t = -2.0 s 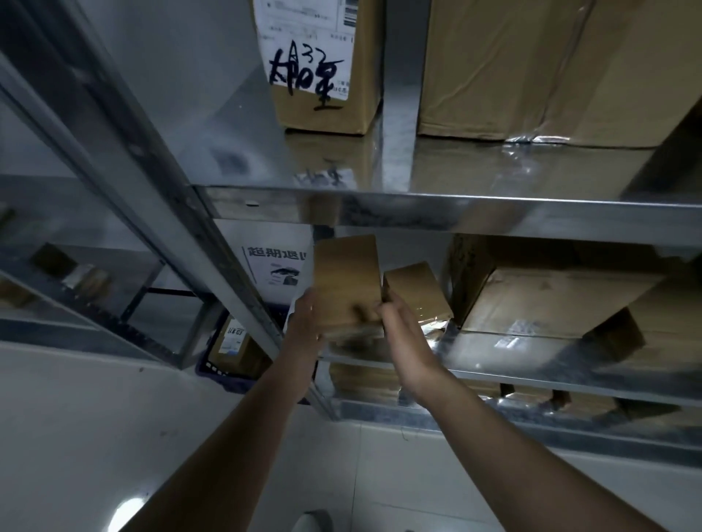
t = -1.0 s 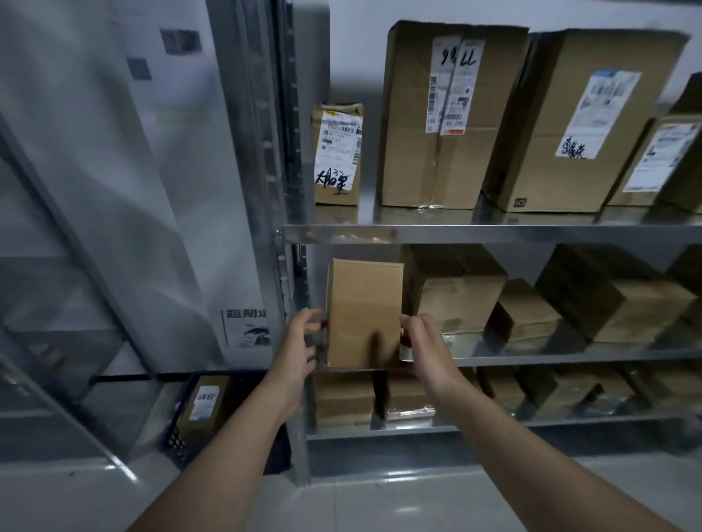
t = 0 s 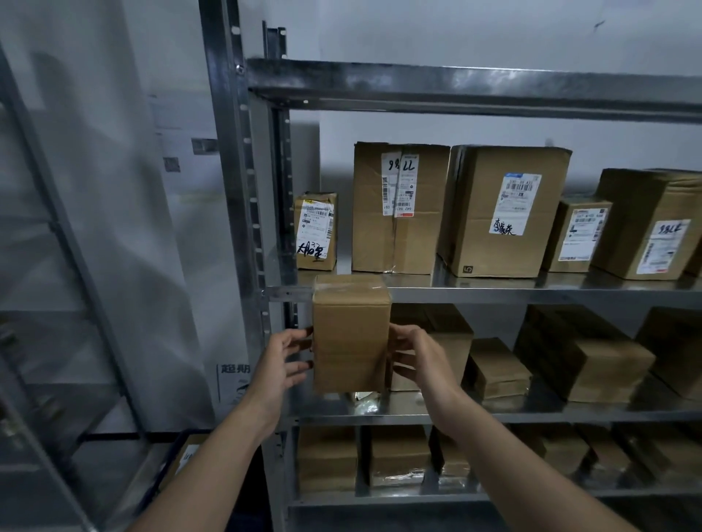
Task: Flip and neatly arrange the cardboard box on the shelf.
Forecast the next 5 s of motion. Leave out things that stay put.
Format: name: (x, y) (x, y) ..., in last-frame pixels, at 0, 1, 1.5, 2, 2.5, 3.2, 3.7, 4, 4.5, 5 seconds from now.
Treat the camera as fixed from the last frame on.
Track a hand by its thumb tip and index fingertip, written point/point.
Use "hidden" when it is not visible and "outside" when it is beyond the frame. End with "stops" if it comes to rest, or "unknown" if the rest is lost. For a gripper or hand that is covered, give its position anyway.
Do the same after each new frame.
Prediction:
small brown box with blue-marked label: (351, 335) (360, 307) (356, 311) (356, 299) (358, 330) (336, 350) (315, 345) stops
tiny taped box with large white label: (365, 398) (365, 398) (365, 398) (365, 398) (365, 398) (365, 398) (365, 398) (365, 398) (362, 376) (363, 379)
left hand: (288, 326)/(309, 330) (298, 299)/(326, 308) (300, 289)/(321, 304) (305, 291)/(313, 309) (312, 314)/(321, 319) (302, 354)/(310, 356) (300, 365)/(307, 362) (302, 359)/(305, 354) (345, 364)/(347, 373) (351, 357)/(361, 363)
right hand: (402, 327)/(384, 330) (408, 315)/(389, 311) (405, 307)/(388, 303) (397, 305)/(390, 294) (398, 335)/(386, 322) (367, 361)/(355, 362) (349, 354)/(331, 363) (343, 355)/(329, 360) (372, 350)/(366, 346) (376, 357)/(376, 352)

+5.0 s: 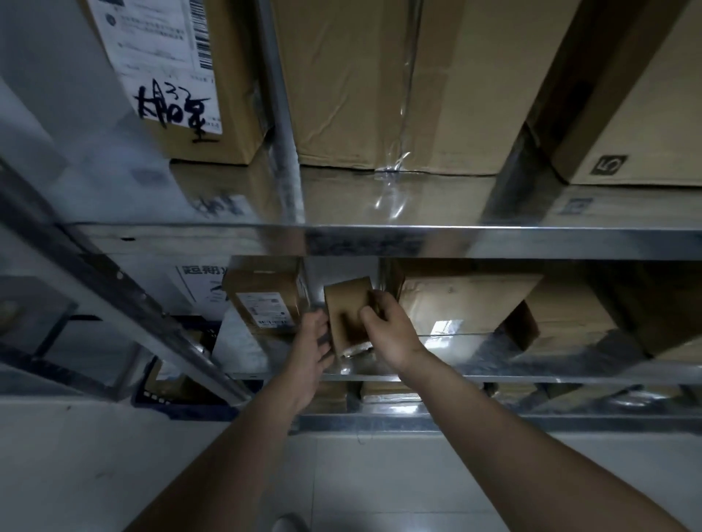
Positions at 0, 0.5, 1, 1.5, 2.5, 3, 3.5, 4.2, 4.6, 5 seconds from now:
tiny taped box with large white label: (351, 315) (352, 350) (366, 402) (403, 414) (406, 452) (381, 459) (386, 408) (346, 323) (336, 305) (336, 307)
left hand: (322, 310)/(340, 315) (301, 365)/(320, 359) (194, 486)/(266, 457) outside outside outside (266, 528)/(331, 501) (305, 339)/(318, 329) (311, 323)/(318, 307) (320, 317)/(334, 331)
right hand: (364, 310)/(366, 295) (397, 360)/(374, 358) (493, 514)/(437, 478) outside outside outside (523, 512)/(480, 451) (363, 361)/(369, 326) (348, 337)/(348, 312) (351, 334)/(346, 322)

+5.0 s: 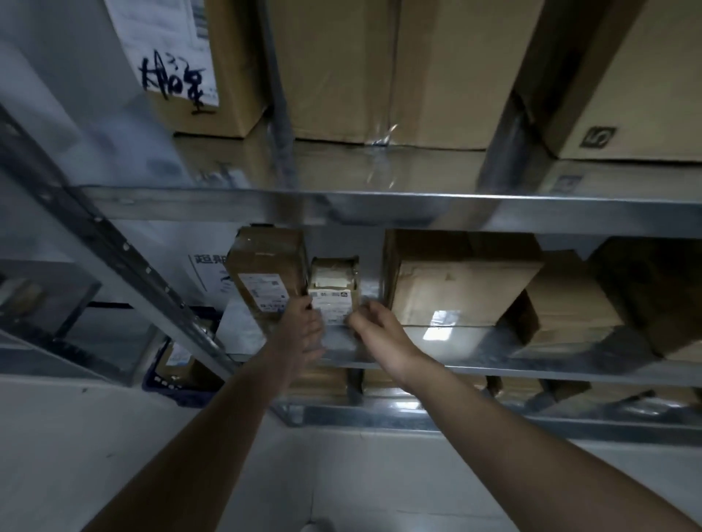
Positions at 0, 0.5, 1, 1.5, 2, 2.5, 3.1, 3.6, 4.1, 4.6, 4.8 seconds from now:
large square box with ruler markings: (458, 280) (449, 284) (430, 289) (437, 317) (444, 378) (486, 370) (508, 382) (507, 376) (505, 390) (514, 367) (520, 377)
left hand: (317, 297)/(332, 313) (365, 221)/(370, 231) (405, 233)/(407, 239) (405, 326)/(413, 316) (344, 429)/(375, 417) (384, 521)/(420, 496) outside/(482, 531) outside/(410, 467) outside outside/(410, 469) outside/(433, 494)
right hand: (345, 315)/(343, 304) (465, 253)/(466, 255) (527, 251)/(525, 258) (582, 300)/(555, 306) (629, 454)/(600, 454) outside outside outside outside outside outside

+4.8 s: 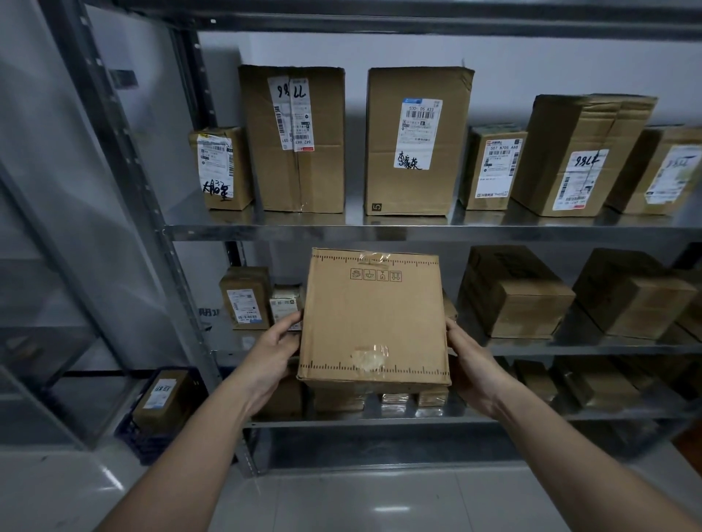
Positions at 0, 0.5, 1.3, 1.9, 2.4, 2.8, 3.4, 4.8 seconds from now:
large square box with ruler markings: (375, 319) (372, 338) (372, 321) (380, 328) (385, 332) (386, 316) (353, 294) (354, 293)
left hand: (303, 337)/(307, 315) (304, 338)/(304, 310) (300, 305)/(315, 308) (301, 314)/(313, 315) (307, 314)/(315, 317) (322, 313)/(324, 322) (310, 304)/(311, 305) (431, 307)/(436, 310)
right hand: (439, 322)/(425, 316) (440, 320)/(430, 322) (439, 310)/(427, 309) (444, 323)/(436, 323) (439, 328)/(429, 317) (440, 314)/(420, 328) (394, 302)/(384, 304) (467, 306)/(471, 306)

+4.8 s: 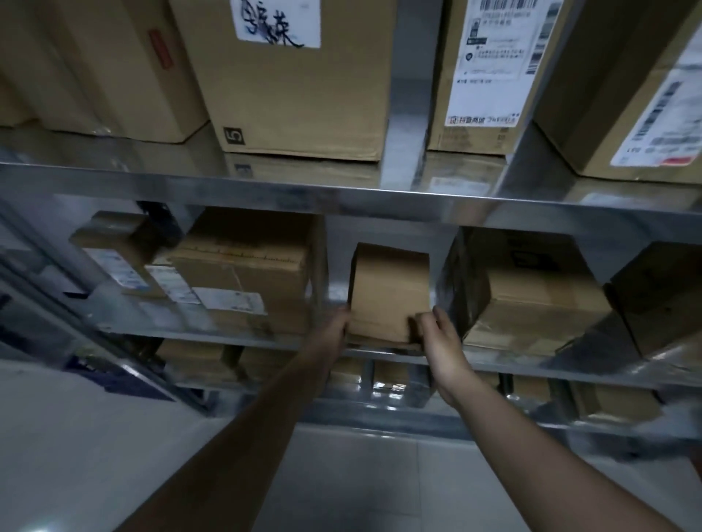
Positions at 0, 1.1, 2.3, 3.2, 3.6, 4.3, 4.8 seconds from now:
small brown box with scribbled label: (389, 295) (416, 344) (400, 354) (396, 306) (383, 281) (370, 278) (372, 281)
left hand: (354, 312)/(364, 315) (289, 434)/(324, 403) (267, 389)/(319, 385) (359, 336)/(368, 320) (353, 309)/(360, 292) (400, 279)/(407, 290) (498, 273)/(489, 275)
right hand: (418, 312)/(432, 304) (540, 434)/(499, 417) (524, 429)/(496, 403) (443, 349)/(446, 312) (395, 302)/(413, 280) (436, 280)/(449, 254) (584, 289)/(589, 276)

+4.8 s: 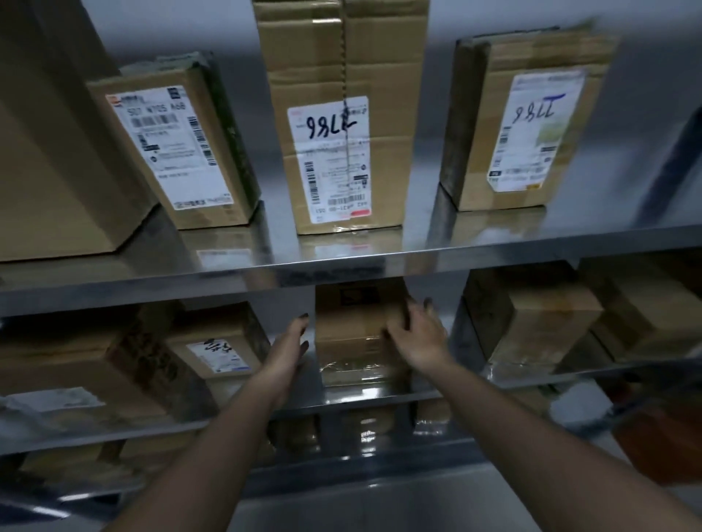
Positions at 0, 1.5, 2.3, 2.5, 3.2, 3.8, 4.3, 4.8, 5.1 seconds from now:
tall taped box with fragile print: (361, 332) (438, 512) (486, 456) (491, 453) (520, 490) outside (501, 490) (452, 486) outside
left hand: (306, 320)/(312, 321) outside outside outside outside/(323, 511) outside outside outside outside
right hand: (389, 318)/(403, 303) outside (679, 526)/(583, 470) (665, 523)/(594, 495) outside/(621, 494) outside outside (611, 530)/(582, 505) (602, 523)/(562, 527)

